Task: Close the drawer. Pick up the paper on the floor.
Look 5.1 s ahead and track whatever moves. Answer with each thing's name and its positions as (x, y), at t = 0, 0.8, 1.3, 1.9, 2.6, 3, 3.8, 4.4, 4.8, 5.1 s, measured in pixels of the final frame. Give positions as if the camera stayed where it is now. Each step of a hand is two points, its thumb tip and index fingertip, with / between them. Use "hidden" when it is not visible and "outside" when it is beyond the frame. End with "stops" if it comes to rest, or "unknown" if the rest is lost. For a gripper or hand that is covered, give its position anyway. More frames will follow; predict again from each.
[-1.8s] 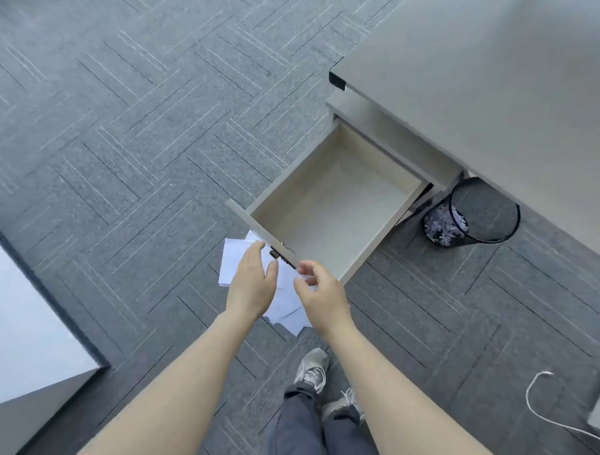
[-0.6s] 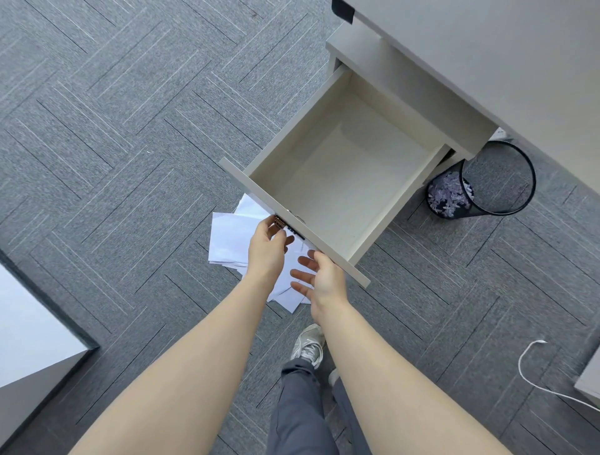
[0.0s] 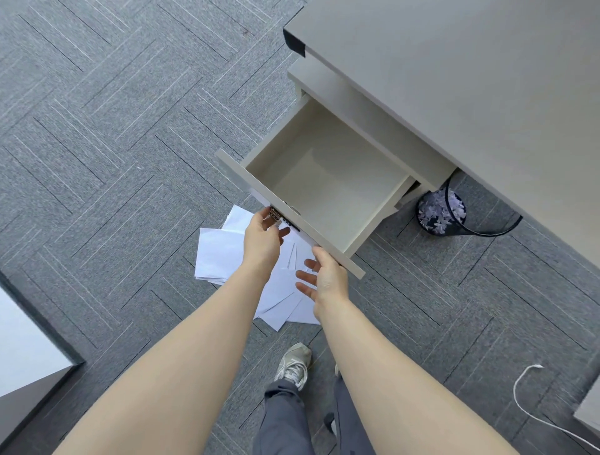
grey drawer with lock: (314, 183) (339, 162) (347, 151) (350, 149) (354, 150) (354, 150) (354, 150) (354, 150) hidden hidden
left hand: (272, 230)/(274, 208) (323, 178)/(318, 158) (340, 165)/(332, 138) (342, 157)/(337, 135) (341, 145)/(331, 143) (339, 139)/(331, 147) (289, 203)/(284, 201) (224, 289)/(227, 290) (237, 288)/(238, 290) (238, 288)/(234, 290)
right hand: (313, 248)/(308, 253) (364, 191)/(359, 200) (382, 171)/(375, 184) (386, 165)/(379, 176) (381, 177)/(378, 183) (380, 174)/(376, 180) (331, 200)/(328, 195) (247, 259)/(247, 250) (265, 264)/(263, 257) (265, 258)/(263, 251)

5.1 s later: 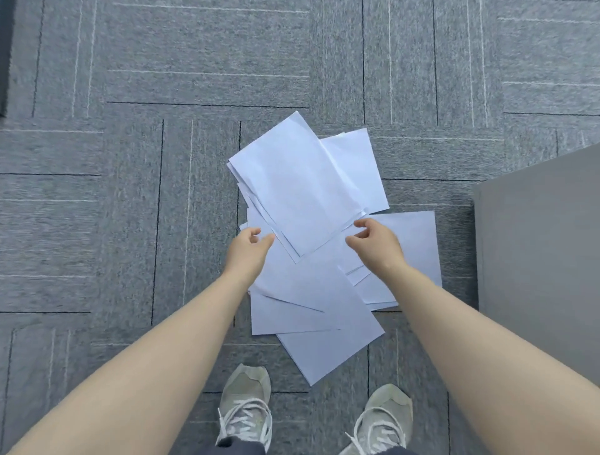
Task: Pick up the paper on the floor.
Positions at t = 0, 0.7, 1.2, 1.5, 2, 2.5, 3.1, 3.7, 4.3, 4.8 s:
stack of white paper sheets: (317, 244) (311, 244) (313, 248) (315, 253) (310, 253) (299, 253) (292, 252) (298, 253) (291, 248) (293, 248)
left hand: (271, 234)/(261, 230) (263, 235)/(243, 225) (268, 244)/(264, 242) (262, 229)/(261, 225) (258, 247)/(252, 238) (236, 248)/(232, 247) (223, 254)/(219, 254) (230, 252)/(224, 251) (233, 246)/(229, 242) (235, 251)/(231, 247)
right hand: (352, 237)/(355, 222) (325, 211)/(350, 182) (339, 229)/(347, 224) (347, 249)/(349, 243) (349, 233)/(359, 234) (339, 236)/(329, 209) (353, 234)/(338, 231) (329, 209)/(347, 173) (312, 177)/(312, 158) (314, 189)/(318, 172)

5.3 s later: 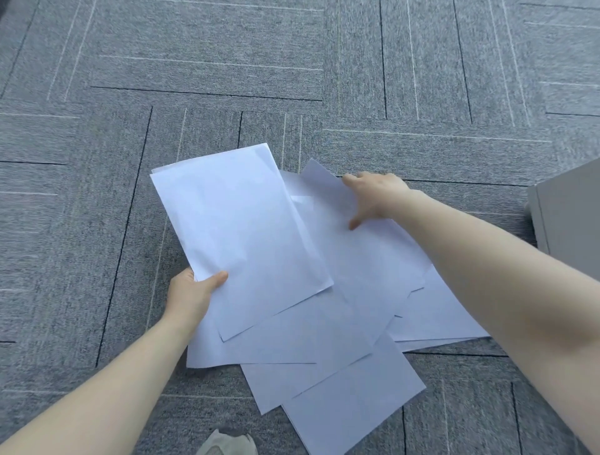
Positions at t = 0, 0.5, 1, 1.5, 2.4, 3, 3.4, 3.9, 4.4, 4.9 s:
stack of white paper sheets: (309, 277) (313, 283) (330, 228) (345, 222) (392, 147) (389, 154) (348, 214) (321, 250) (307, 260) (294, 264)
left hand: (227, 274)/(223, 267) (230, 276)/(226, 270) (236, 259)/(232, 254) (237, 238)/(235, 231) (223, 239)/(224, 232) (228, 234)/(234, 226) (238, 211)/(256, 220) (269, 227)/(269, 233) (273, 254)/(269, 250) (256, 260)/(253, 256)
right hand: (348, 230)/(348, 186) (368, 225)/(373, 221) (436, 160)/(436, 167) (478, 162)/(481, 166) outside outside (455, 146)/(452, 145) (391, 234)/(387, 233) (349, 237)/(351, 240) (386, 263)/(395, 225)

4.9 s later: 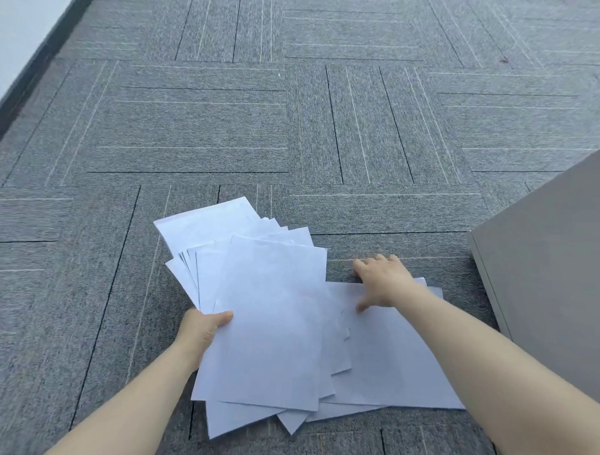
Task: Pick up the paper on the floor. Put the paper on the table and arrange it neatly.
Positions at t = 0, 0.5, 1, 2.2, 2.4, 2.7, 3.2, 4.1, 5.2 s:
stack of white paper sheets: (270, 319) (265, 322) (268, 316) (283, 313) (284, 311) (294, 291) (313, 222) hidden hidden
left hand: (233, 318)/(231, 314) (227, 320)/(223, 317) (220, 319)/(215, 317) (251, 310)/(246, 299) (249, 310)/(245, 300) (260, 296)/(257, 280) (270, 244)/(265, 233) unknown
right hand: (354, 311)/(360, 274) (367, 303)/(365, 298) (412, 262)/(407, 266) (323, 289)/(320, 289) (325, 285)/(331, 275) (330, 273)/(331, 266) (375, 236)/(374, 224) unknown

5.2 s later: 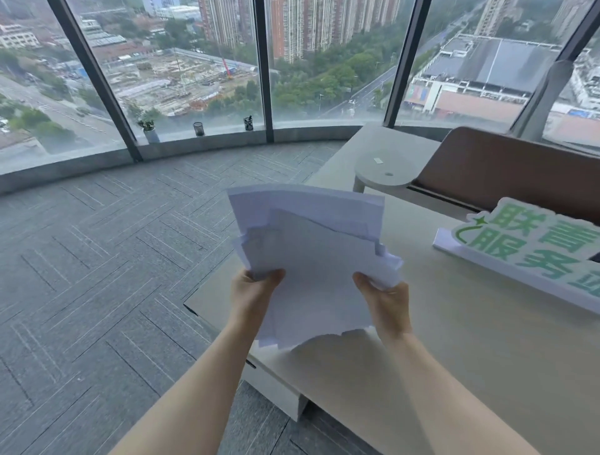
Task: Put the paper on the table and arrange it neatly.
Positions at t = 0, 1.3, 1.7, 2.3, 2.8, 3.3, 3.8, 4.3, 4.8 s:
stack of white paper sheets: (317, 265) (355, 237) (362, 224) (366, 265) (359, 272) (361, 269) (365, 272) (370, 270) (390, 251)
left hand: (285, 273)/(279, 270) (314, 249)/(304, 260) (327, 216)/(322, 223) (356, 239)/(351, 242) (342, 243)/(333, 237) (298, 244)/(286, 215) (312, 264)/(311, 249) (321, 260)/(322, 247) (338, 245)/(336, 231)
right hand: (355, 277)/(360, 261) (378, 264)/(380, 272) (428, 228)/(484, 194) (421, 278)/(421, 265) (419, 286)/(419, 287) (429, 286)/(435, 286) (432, 288)/(435, 276) (436, 275)/(434, 280) (465, 260)/(466, 264)

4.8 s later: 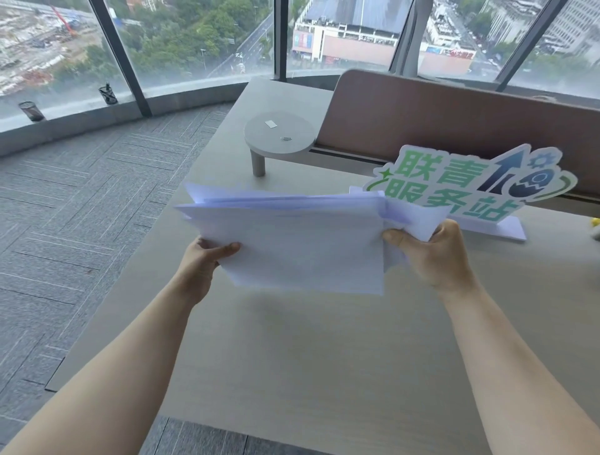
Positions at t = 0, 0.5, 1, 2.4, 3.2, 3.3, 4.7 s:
stack of white paper sheets: (305, 241) (304, 245) (308, 246) (307, 256) (303, 257) (303, 256) (306, 264)
left hand: (241, 249)/(238, 227) (248, 255)/(242, 241) (255, 252)/(249, 237) (257, 246)/(236, 220) (248, 263)/(241, 244) (248, 262)/(242, 244) (249, 270)/(246, 257)
right hand: (385, 233)/(388, 241) (375, 265)/(376, 252) (363, 260)/(368, 248) (368, 260)/(366, 250) (362, 274)/(363, 259) (364, 270)/(371, 247) (365, 271)/(362, 259)

